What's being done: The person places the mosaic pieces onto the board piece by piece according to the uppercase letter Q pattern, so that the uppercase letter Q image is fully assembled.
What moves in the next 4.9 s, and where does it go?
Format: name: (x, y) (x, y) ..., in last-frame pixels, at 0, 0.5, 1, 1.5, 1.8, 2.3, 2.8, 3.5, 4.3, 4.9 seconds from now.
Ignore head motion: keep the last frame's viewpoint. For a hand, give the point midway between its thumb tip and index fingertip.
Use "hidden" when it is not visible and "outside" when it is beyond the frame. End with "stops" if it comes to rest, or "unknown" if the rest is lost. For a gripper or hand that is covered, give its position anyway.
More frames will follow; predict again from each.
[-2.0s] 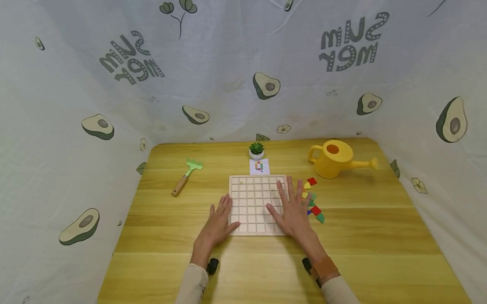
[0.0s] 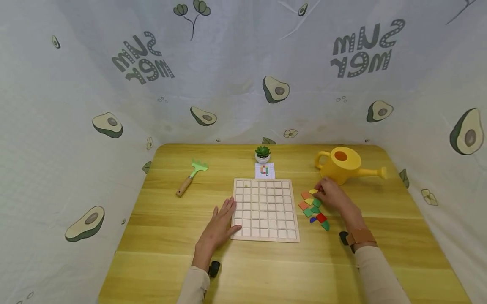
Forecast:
yellow quarter-circle mosaic piece: (313, 191) (314, 190) (284, 185) (256, 190) stops
right hand: (325, 194) (325, 193) (295, 185) (267, 187) (265, 188) (264, 190) (268, 187) (305, 189) (325, 196) (330, 191)

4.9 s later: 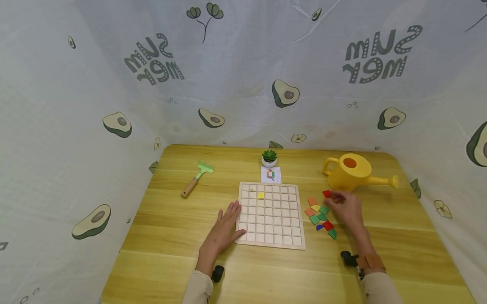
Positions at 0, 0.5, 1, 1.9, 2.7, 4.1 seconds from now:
red square mosaic piece: (327, 193) (328, 193) (327, 193) (323, 195) (295, 191) (268, 196)
right hand: (338, 198) (339, 196) (339, 197) (338, 195) (308, 190) (279, 194)

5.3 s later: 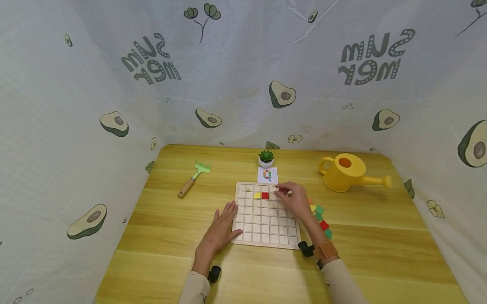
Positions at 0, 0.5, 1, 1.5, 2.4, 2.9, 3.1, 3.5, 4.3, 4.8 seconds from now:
yellow quarter-circle mosaic piece: (314, 208) (314, 208) (314, 208) (314, 208) (311, 208) (311, 208) (309, 206) (303, 203) (277, 197) (273, 196)
right hand: (285, 191) (313, 192) (325, 207) (323, 211) (323, 213) (324, 211) (324, 209) (317, 205) (289, 197) (285, 197)

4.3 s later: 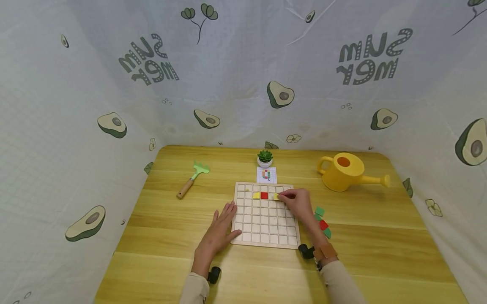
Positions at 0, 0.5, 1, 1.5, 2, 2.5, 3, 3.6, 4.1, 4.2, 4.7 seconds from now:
green square mosaic piece: (320, 211) (320, 211) (320, 211) (320, 211) (320, 211) (320, 211) (320, 211) (321, 211) (315, 208) (310, 207) (277, 204)
right hand: (288, 197) (284, 196) (282, 197) (288, 198) (318, 199) (332, 212) (332, 215) (333, 215) (328, 208) (322, 206) (288, 202)

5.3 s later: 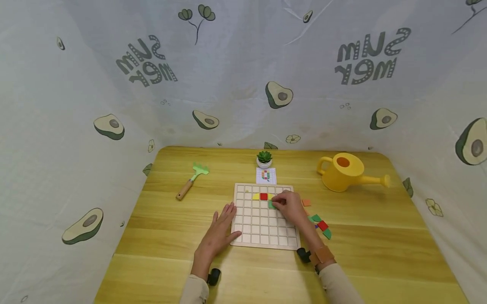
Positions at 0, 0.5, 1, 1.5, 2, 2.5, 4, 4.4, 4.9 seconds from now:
green square mosaic piece: hidden hidden (308, 220) (306, 221) (282, 214) (273, 212) stops
green quarter-circle mosaic piece: (316, 219) (316, 219) (316, 219) (316, 219) (316, 219) (316, 219) (313, 218) (285, 220) (273, 221)
right hand: (282, 203) (312, 217) (318, 224) (318, 223) (294, 213) (283, 211) (325, 220) (295, 217) (281, 219)

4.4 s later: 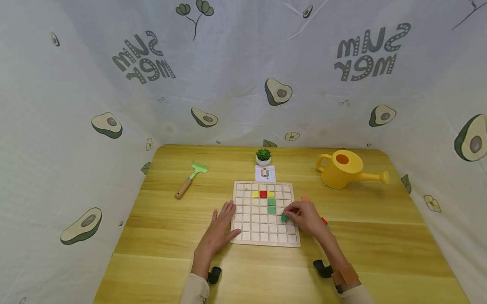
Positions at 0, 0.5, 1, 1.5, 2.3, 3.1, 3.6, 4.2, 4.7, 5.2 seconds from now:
green quarter-circle mosaic piece: (285, 218) (272, 218) stops
small blue mosaic piece: (315, 225) (315, 225) (315, 225) (314, 225) (312, 225) (309, 226) (309, 223) (284, 226) (280, 226) (275, 226)
right hand: (294, 215) (280, 217) (281, 220) (308, 221) (323, 230) (321, 230) (322, 229) (294, 230) (283, 229) (283, 227)

